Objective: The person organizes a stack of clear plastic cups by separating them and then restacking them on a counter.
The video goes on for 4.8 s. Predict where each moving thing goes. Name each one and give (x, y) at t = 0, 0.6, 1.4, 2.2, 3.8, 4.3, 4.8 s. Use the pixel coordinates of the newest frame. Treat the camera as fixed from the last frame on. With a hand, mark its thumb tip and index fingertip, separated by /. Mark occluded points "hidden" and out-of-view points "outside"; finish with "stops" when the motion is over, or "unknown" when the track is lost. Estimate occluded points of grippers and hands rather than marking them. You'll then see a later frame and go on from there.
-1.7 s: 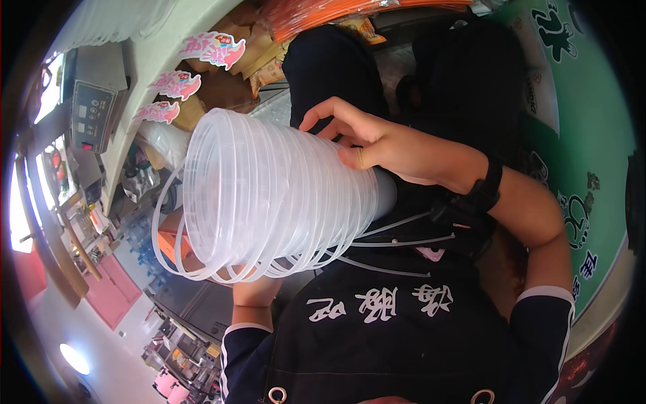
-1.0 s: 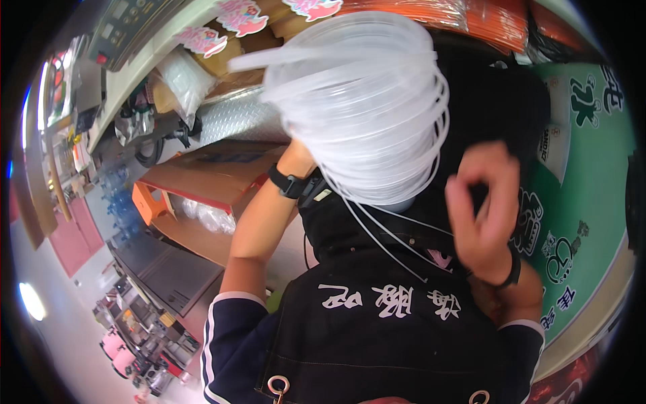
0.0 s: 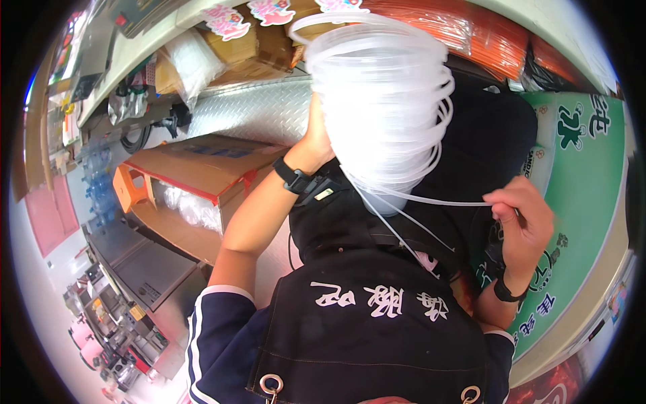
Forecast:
stack of clear plastic cups with handles: (382, 111) (349, 135) (346, 132) (335, 137) (362, 112) (359, 130) (352, 128)
left hand: (330, 72)/(365, 69) (344, 96)/(375, 95) (339, 97)/(371, 95) (321, 77)/(357, 77) (352, 83)/(390, 80) (385, 105)/(414, 99) (356, 95)/(391, 92)
right hand: (488, 201)/(492, 196) (441, 157)/(430, 160) (416, 155)/(399, 116) (406, 159)/(396, 107) (460, 161)/(463, 159) (423, 162)/(424, 154) (419, 160)/(409, 136)

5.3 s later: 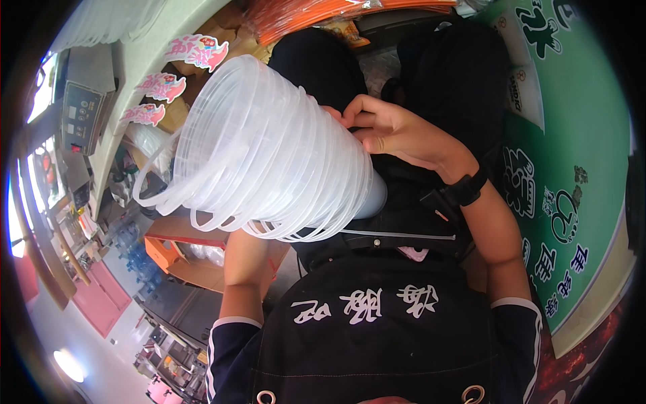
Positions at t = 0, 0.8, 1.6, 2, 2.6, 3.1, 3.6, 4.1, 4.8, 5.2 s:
stack of clear plastic cups with handles: (277, 155) (279, 139) (275, 165) (275, 173) (273, 185) (274, 187) (272, 213) (278, 221) (318, 128) outside
left hand: (250, 128)/(294, 99) (250, 119)/(294, 93) (248, 131)/(289, 102) (243, 138)/(291, 110) (242, 146)/(285, 120) (246, 150)/(284, 124) (241, 169)/(275, 139) (250, 166)/(289, 129) (229, 113)/(268, 62) (74, 106)/(73, 48)
right hand: (357, 148)/(343, 127) (361, 159)/(353, 108) (430, 267)/(432, 252) (430, 216)/(433, 206) (359, 149)/(361, 147) (354, 154)/(358, 154) (351, 167)/(364, 154) (359, 174)/(356, 153) (365, 211)/(349, 122) (385, 153)/(377, 8)

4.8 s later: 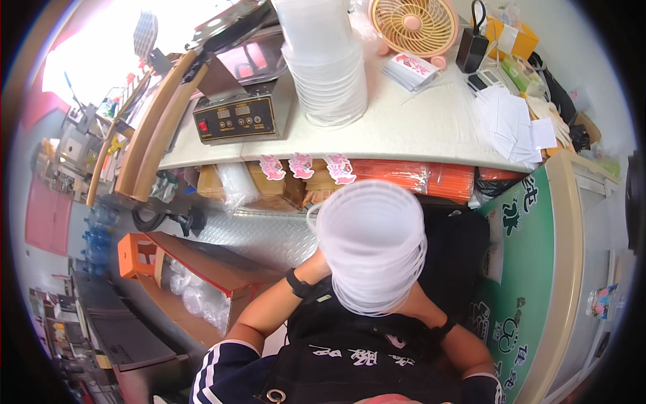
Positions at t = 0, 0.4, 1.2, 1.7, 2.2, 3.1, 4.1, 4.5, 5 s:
stack of clear plastic cups with handles: (371, 247) (446, 175) (461, 61) (480, 44) outside outside outside outside outside
stack of clear plastic cups with handles: (323, 61) (323, 61) (336, 50) (306, 73) stops
left hand: (344, 212)/(364, 199) (334, 149)/(319, 102) (363, 70)/(295, 34) (446, 15)/outside outside (348, 9)/(377, 9) (353, 60)/(372, 55) (366, 55)/(377, 50) outside
right hand: (370, 310)/(383, 253) (408, 266)/(430, 199) (437, 124)/(455, 89) (493, 117)/(511, 61) unknown

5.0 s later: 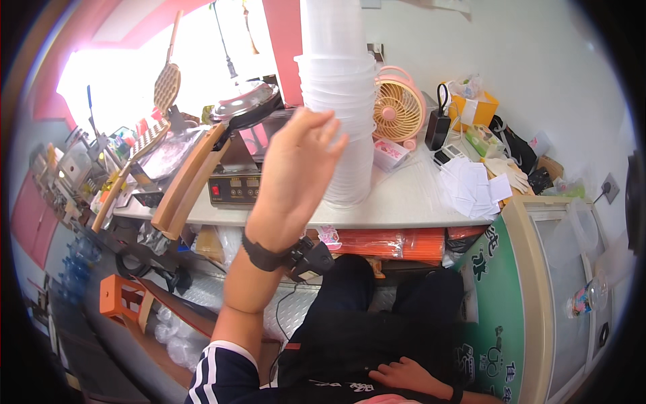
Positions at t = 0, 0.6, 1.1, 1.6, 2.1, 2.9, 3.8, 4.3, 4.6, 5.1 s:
stack of clear plastic cups with handles: (335, 71) (337, 68) (337, 123) stops
phone in pink case: hidden (361, 380) (339, 371) hidden hidden hidden (381, 398) (384, 398) (380, 394) (376, 393)
left hand: (320, 109)/(333, 105) (372, 125)/(359, 71) (452, 372)/(490, 359) (482, 388)/(523, 370) (452, 359)/(491, 334) (453, 350)/(487, 327) (380, 385)/(385, 377) (376, 377)/(377, 374) (385, 366)/(388, 366) (388, 367)/(387, 366)
right hand: (385, 380)/(373, 373) (363, 387)/(348, 372) (349, 378)/(329, 372) (371, 376)/(357, 363) (385, 392)/(370, 378) (381, 397)/(364, 382) outside/(354, 395) outside/(355, 393) (385, 401)/(354, 389) (380, 403)/(348, 398)

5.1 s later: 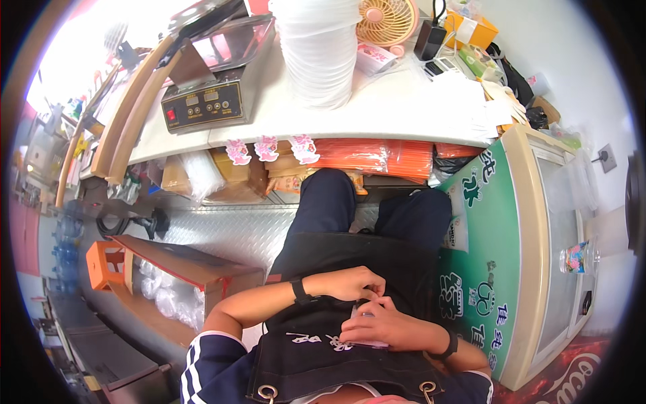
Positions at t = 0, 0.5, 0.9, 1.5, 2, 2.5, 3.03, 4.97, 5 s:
phone in pink case: (367, 328) (377, 329) (392, 328) (371, 323) hidden hidden hidden hidden hidden
bunch of pink-printed sticker sheets: (373, 56) (373, 56) hidden hidden hidden (380, 55) (380, 51) (363, 230) (363, 230)
left hand: (377, 297)/(376, 297) (378, 303)/(375, 301) (368, 312)/(368, 302) (376, 297)/(378, 291) (387, 312)/(389, 308) (377, 362)/(423, 388) (363, 328)/(442, 331) (378, 251)/(366, 209) (378, 251)/(365, 208)
right hand: (372, 340)/(340, 338) (381, 336)/(353, 333) (403, 345)/(371, 330) (372, 346)/(350, 341) (407, 339)/(375, 326) (386, 65)/(393, 49) (373, 59)/(388, 47) (388, 225)/(394, 218) (388, 225)/(394, 219)

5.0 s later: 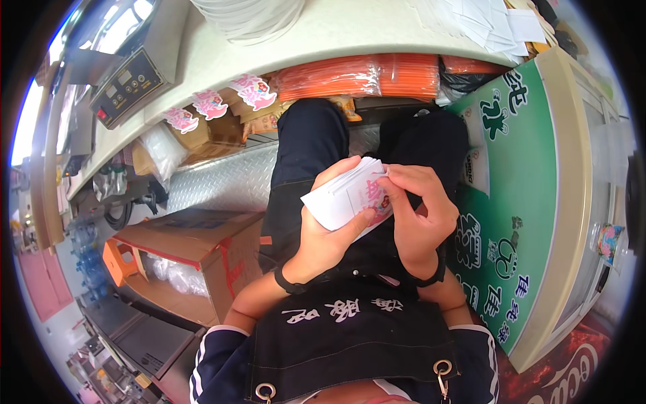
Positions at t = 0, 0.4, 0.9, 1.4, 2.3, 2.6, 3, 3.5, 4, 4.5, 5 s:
bunch of pink-printed sticker sheets: (346, 197) (345, 187) (349, 181) (300, 171) (349, 186) (334, 192) (334, 196) (337, 198) (354, 188) (332, 190) (334, 186)
pink cartoon sticker: (376, 196) (375, 202) (369, 230) (483, 143) (482, 161) (475, 76) (474, 72) (477, 72) (475, 72) (475, 72) hidden
white sticker backing sheet: hidden (361, 211) (358, 231) (470, 161) (355, 159) (337, 171) (339, 174) (343, 177) (391, 103) (478, 10) (449, 18)
left hand: (373, 216)/(349, 158) (370, 204)/(352, 151) (356, 195)/(364, 162) (305, 165)/(304, 138) (350, 166)/(360, 153) (334, 173)/(340, 160) (335, 176)/(343, 165) (342, 178)/(347, 165) (361, 180)/(364, 146) (334, 176)/(345, 150) (333, 172)/(347, 146)
right hand: (384, 181)/(391, 175) (388, 184)/(390, 172) (370, 213)/(367, 203) (498, 115)/(501, 121) (509, 139)/(510, 148) (489, 72)/(493, 76) (497, 61)/(508, 69) (493, 59)/(504, 69) (423, 117)/(420, 107) (476, 16)/outside (432, 30)/(431, 14)

